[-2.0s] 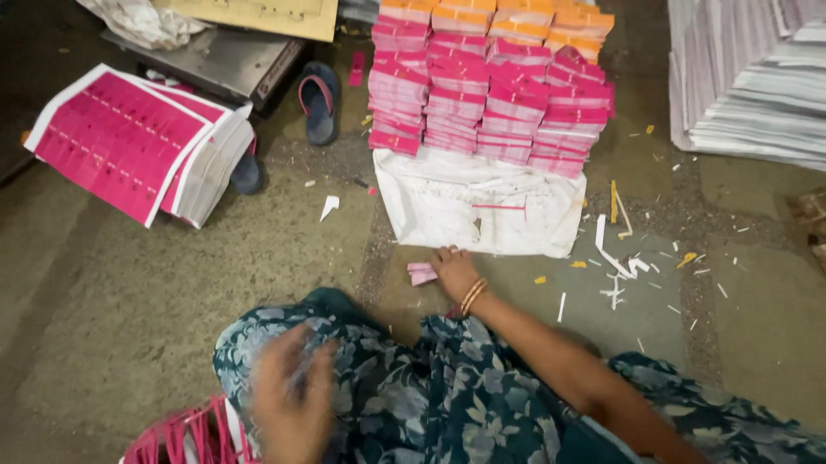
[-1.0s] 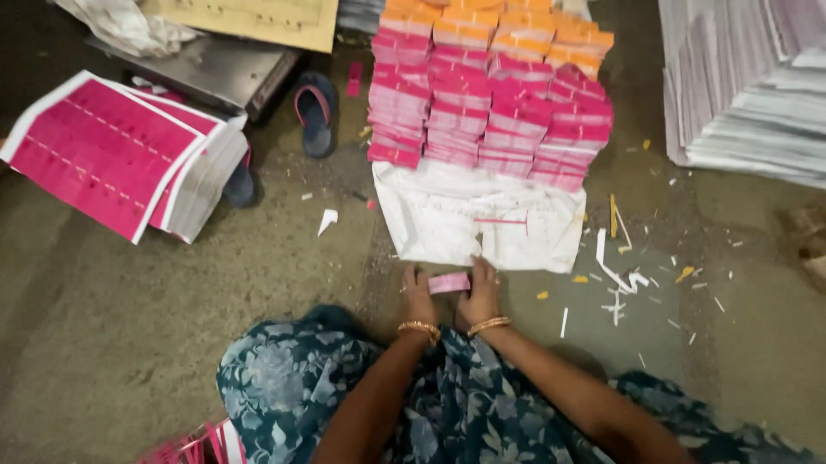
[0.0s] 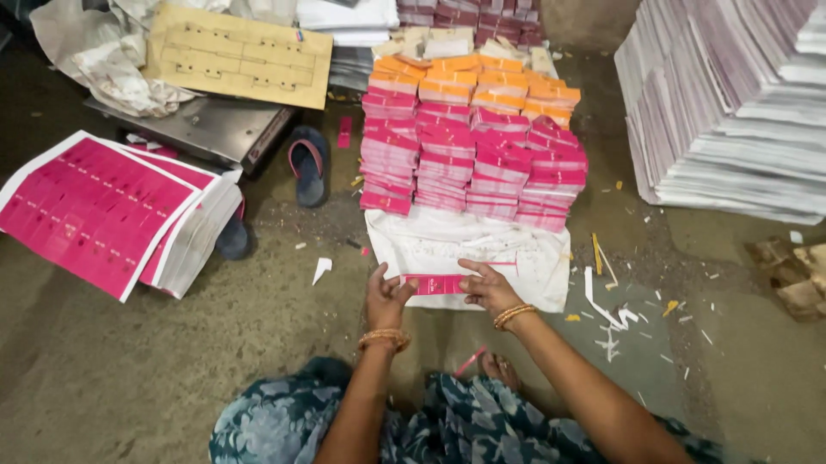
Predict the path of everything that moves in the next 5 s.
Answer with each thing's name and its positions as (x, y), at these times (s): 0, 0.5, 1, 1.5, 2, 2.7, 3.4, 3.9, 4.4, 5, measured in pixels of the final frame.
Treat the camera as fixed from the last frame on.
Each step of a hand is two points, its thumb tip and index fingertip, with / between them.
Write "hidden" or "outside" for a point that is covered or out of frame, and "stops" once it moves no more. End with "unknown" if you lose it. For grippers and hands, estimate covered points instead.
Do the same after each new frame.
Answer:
small bundle of pink labels: (435, 285) (392, 182) (392, 184) (385, 182) stops
pink label sheet with white border: (97, 213) (97, 213) (97, 213) (97, 213) (97, 213) (97, 213) (97, 213) (97, 213) (88, 175) (342, 282)
left hand: (414, 284)/(386, 266) (365, 258)/(357, 250) (365, 262)/(357, 255) (208, 405)/(189, 405) outside (396, 276)/(379, 272) (104, 371)/(80, 380) (111, 265)/(122, 287) (130, 228)/(138, 235) (415, 275)/(415, 279)
right hand: (462, 284)/(459, 264) (414, 187)/(416, 184) (415, 188)/(424, 197) (482, 251)/(484, 255) (497, 256)/(495, 258) (465, 271)/(462, 271) (397, 314)/(391, 315) (465, 316)/(462, 313) unknown

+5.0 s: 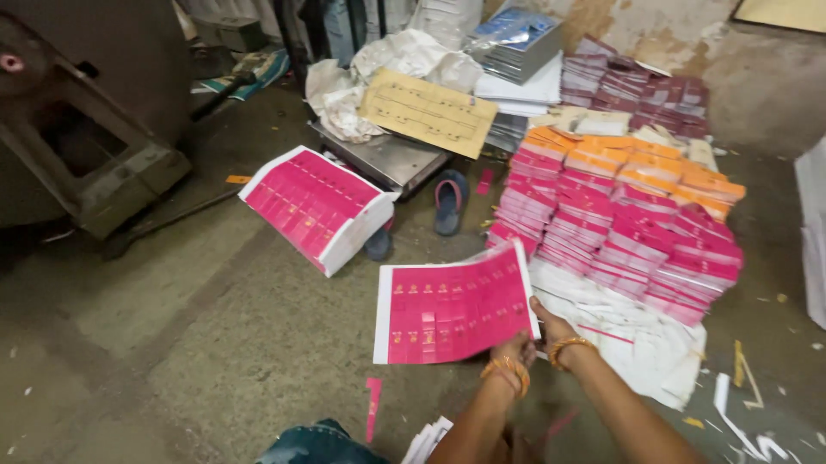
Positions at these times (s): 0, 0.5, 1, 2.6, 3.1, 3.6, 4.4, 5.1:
pink label sheet with white border: (454, 309) (478, 316) (486, 304) (487, 304) (489, 303) (485, 303) (489, 309) (485, 311)
left hand: (521, 327)/(520, 331) (514, 356)/(505, 364) (515, 345)/(515, 347) (518, 363)/(521, 370) (527, 366)/(515, 377) (536, 362)/(531, 362) (541, 361)/(542, 358) (541, 369)/(542, 364)
right hand: (532, 300)/(522, 316) (543, 347)/(545, 349) (535, 348)/(534, 345) (541, 366)/(535, 365) (542, 355)/(540, 350) (550, 343)/(546, 344) (554, 354)/(551, 360) (562, 345)/(556, 347)

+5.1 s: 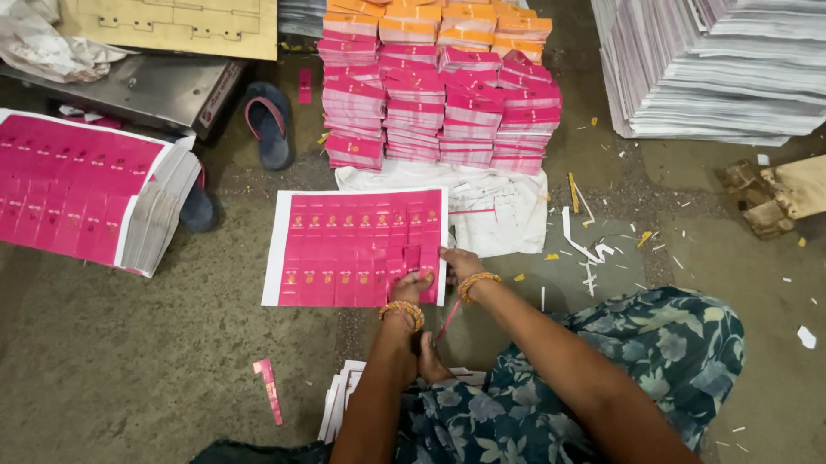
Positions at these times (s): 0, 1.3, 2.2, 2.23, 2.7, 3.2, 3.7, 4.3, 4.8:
pink label strip: hidden (429, 272) (449, 259) (452, 257) (495, 209) (516, 192) (455, 224) (432, 241) (444, 210)
left hand: (431, 277)/(430, 271) (423, 269)/(423, 267) (417, 262)/(419, 268) (416, 262)/(419, 268) (413, 262)/(417, 269) (418, 272)/(420, 282) (422, 242)/(418, 243) (427, 238)/(427, 239) (413, 269)/(416, 267)
right hand: (441, 250)/(438, 253) (435, 253)/(443, 261) (450, 262)/(449, 258) (452, 258)/(450, 253) (497, 209)/(502, 209) (520, 192)/(521, 189) (457, 218)/(463, 222) (433, 234)/(437, 231) (446, 213)/(444, 214)

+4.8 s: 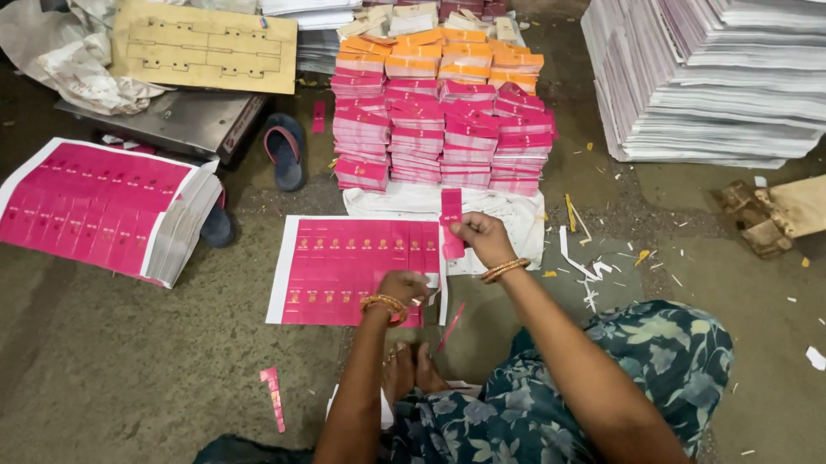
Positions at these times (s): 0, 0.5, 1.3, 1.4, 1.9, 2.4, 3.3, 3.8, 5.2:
pink label strip: (452, 223) (448, 235) (448, 240) (452, 235) (462, 223) (449, 231) (447, 234) (444, 243) (485, 264)
left hand: (422, 280)/(425, 278) (439, 252)/(442, 252) (440, 255)/(441, 258) (445, 259)/(445, 264) (445, 258)/(450, 254) (444, 258)/(446, 257) (432, 248)/(435, 243) (433, 251)/(435, 248) (331, 265)/(338, 267)
right hand: (453, 226)/(452, 227) (450, 235)/(450, 233) (454, 232)/(452, 228) (455, 229)/(456, 225) (461, 223)/(462, 222) (451, 230)/(452, 228) (451, 235)/(448, 234) (446, 244)/(443, 242) (493, 260)/(502, 253)

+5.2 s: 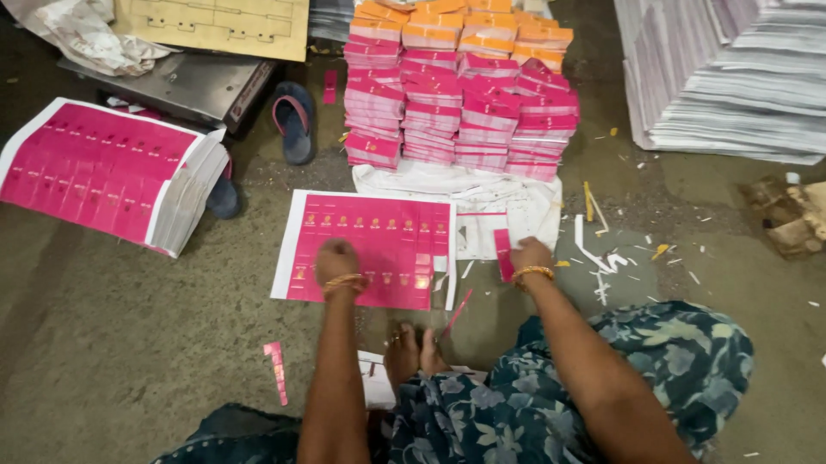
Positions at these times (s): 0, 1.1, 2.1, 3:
pink label sheet with white border: (365, 250) (416, 281) stops
left hand: (347, 246)/(353, 248) (349, 294)/(338, 300) (360, 306)/(354, 306) (351, 291)/(336, 302)
right hand: (511, 251)/(521, 244) (490, 294)/(502, 295) (377, 304)/(371, 298) (381, 291)/(385, 293)

